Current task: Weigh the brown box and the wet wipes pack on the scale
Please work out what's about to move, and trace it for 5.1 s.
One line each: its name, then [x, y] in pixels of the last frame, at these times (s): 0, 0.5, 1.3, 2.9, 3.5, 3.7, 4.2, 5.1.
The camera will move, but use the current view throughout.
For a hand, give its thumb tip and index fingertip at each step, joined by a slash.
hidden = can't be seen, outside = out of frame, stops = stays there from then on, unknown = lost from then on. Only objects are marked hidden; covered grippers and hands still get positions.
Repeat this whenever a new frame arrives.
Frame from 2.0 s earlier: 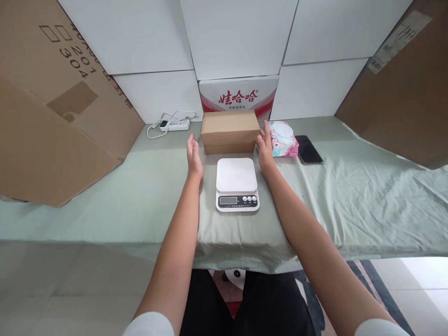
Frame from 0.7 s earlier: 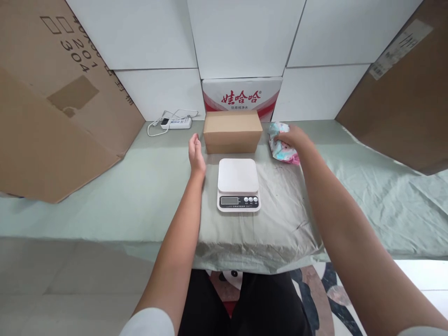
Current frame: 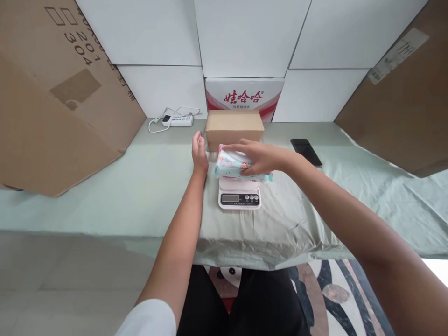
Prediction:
small brown cardboard box: [234, 130] [234, 130] [234, 130] [234, 130] [250, 148] [249, 158] stops
pink and blue wet wipes pack: [242, 163] [240, 166] [239, 166] [291, 145] stops
left hand: [200, 136]/[201, 131] [200, 136]/[201, 130] [199, 136]/[201, 129] [206, 135]/[210, 132] [198, 172]/[207, 157] [201, 179]/[209, 165] stops
right hand: [244, 172]/[222, 147] [241, 176]/[218, 155] [236, 171]/[228, 153] [260, 126]/[258, 121] [286, 170]/[295, 144] [285, 174]/[287, 150] [283, 176]/[281, 154] [282, 176]/[281, 153]

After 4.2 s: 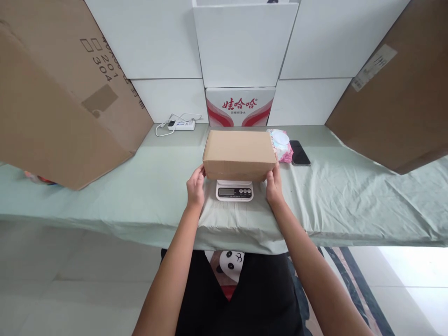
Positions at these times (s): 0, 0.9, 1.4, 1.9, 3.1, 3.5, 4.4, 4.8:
small brown cardboard box: [239, 156] [240, 157] [240, 156] [240, 156] [227, 117] [225, 128] stops
pink and blue wet wipes pack: [281, 146] [281, 146] [281, 146] [281, 146] [281, 146] [281, 146] [276, 145] [247, 151]
left hand: [201, 172]/[207, 163] [200, 172]/[206, 163] [200, 172]/[206, 163] [202, 172]/[207, 163] [199, 128]/[203, 125] [197, 132]/[205, 130] [186, 137]/[191, 132] [188, 137]/[192, 133]
right hand: [269, 170]/[270, 153] [268, 170]/[270, 152] [270, 170]/[275, 151] [268, 170]/[271, 151] [246, 121]/[253, 109] [245, 128]/[247, 122] [269, 139]/[275, 135] [247, 151]/[236, 134]

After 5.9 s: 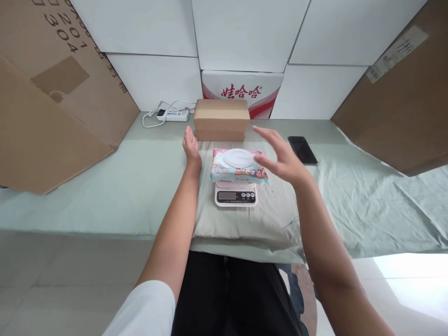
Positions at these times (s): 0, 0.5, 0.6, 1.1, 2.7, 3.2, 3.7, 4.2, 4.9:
small brown cardboard box: [222, 119] [222, 119] [222, 119] [222, 119] [222, 119] [222, 119] [222, 119] [222, 119] [241, 125]
pink and blue wet wipes pack: [239, 165] [239, 165] [239, 165] [239, 165] [235, 170] [283, 142] [279, 139] [286, 141] [286, 141]
left hand: [184, 131]/[188, 123] [183, 130]/[189, 123] [183, 129]/[189, 123] [185, 129]/[189, 123] [186, 128]/[190, 122] [186, 128]/[189, 123] [186, 129]/[189, 124] [189, 127]/[192, 124] [201, 148]/[201, 133]
right hand: [254, 158]/[248, 134] [283, 157]/[289, 175] [281, 159]/[291, 175] [277, 161]/[290, 175] [231, 177]/[225, 149] [274, 137]/[280, 136] [269, 127]/[282, 124] [244, 120]/[252, 108] [265, 149]/[279, 124]

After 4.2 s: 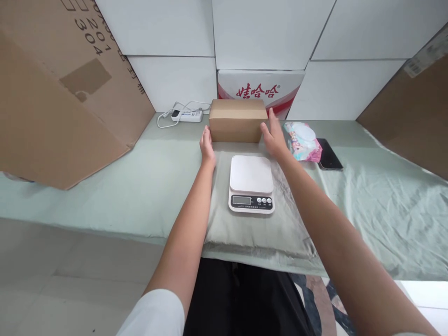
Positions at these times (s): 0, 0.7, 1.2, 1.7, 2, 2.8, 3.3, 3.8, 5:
small brown cardboard box: [238, 119] [261, 124] [263, 159] [264, 167] [265, 169] [261, 142] [246, 125] stops
pink and blue wet wipes pack: [302, 142] [302, 142] [302, 142] [302, 142] [302, 142] [302, 142] [302, 142] [302, 142] [302, 133]
left hand: [203, 128]/[205, 124] [218, 149]/[217, 133] [215, 188]/[215, 168] [214, 192]/[214, 171] [215, 194]/[215, 172] [211, 167]/[212, 145] [219, 132]/[214, 125] [213, 132]/[206, 125] [205, 129]/[201, 125]
right hand: [261, 120]/[269, 108] [288, 151]/[303, 124] [297, 182]/[308, 152] [303, 185]/[307, 154] [304, 186]/[307, 154] [307, 157]/[306, 128] [272, 127]/[273, 116] unknown

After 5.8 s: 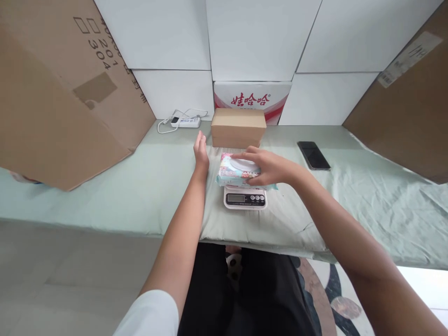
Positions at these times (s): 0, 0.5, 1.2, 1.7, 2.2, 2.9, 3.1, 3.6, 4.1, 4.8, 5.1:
small brown cardboard box: [239, 128] [239, 128] [239, 128] [239, 128] [239, 128] [239, 128] [239, 128] [239, 128] [237, 127] [253, 155] [252, 158]
pink and blue wet wipes pack: [244, 171] [244, 167] [246, 167] [246, 167] [245, 167] [294, 150] [289, 149] [294, 146] stops
left hand: [203, 136]/[200, 130] [203, 134]/[201, 129] [204, 135]/[202, 130] [205, 135]/[203, 129] [205, 136]/[203, 130] [206, 134]/[204, 129] [206, 133]/[203, 128] [207, 134]/[204, 128] [210, 132]/[209, 128] [212, 187]/[209, 166] [211, 187]/[209, 168]
right hand: [249, 181]/[230, 158] [243, 181]/[229, 156] [284, 146]/[295, 161] [248, 165]/[246, 138] [239, 177]/[231, 149] [284, 143]/[292, 144] [280, 141]/[292, 137] [260, 128]/[268, 117] [263, 129]/[268, 118] [285, 181]/[301, 153] [285, 183]/[293, 156]

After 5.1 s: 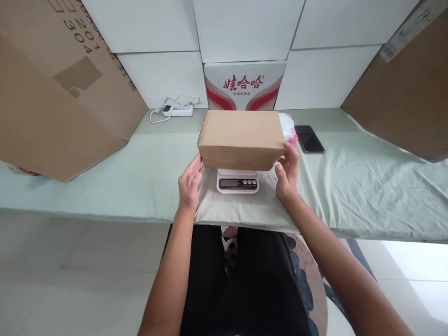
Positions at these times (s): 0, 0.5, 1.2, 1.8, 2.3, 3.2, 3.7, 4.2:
small brown cardboard box: [242, 141] [242, 142] [243, 142] [243, 142] [243, 142] [242, 141] [225, 101] [225, 114]
left hand: [200, 171]/[200, 153] [199, 173]/[200, 156] [193, 171]/[193, 154] [194, 172]/[194, 155] [194, 171]/[195, 154] [205, 169]/[203, 151] [201, 114]/[200, 108] [207, 122]/[202, 115]
right hand: [275, 165]/[283, 138] [277, 166]/[284, 144] [295, 158]/[297, 140] [292, 158]/[290, 143] [291, 157]/[288, 148] [281, 159]/[282, 137] [253, 109]/[256, 95] [251, 110]/[250, 107]

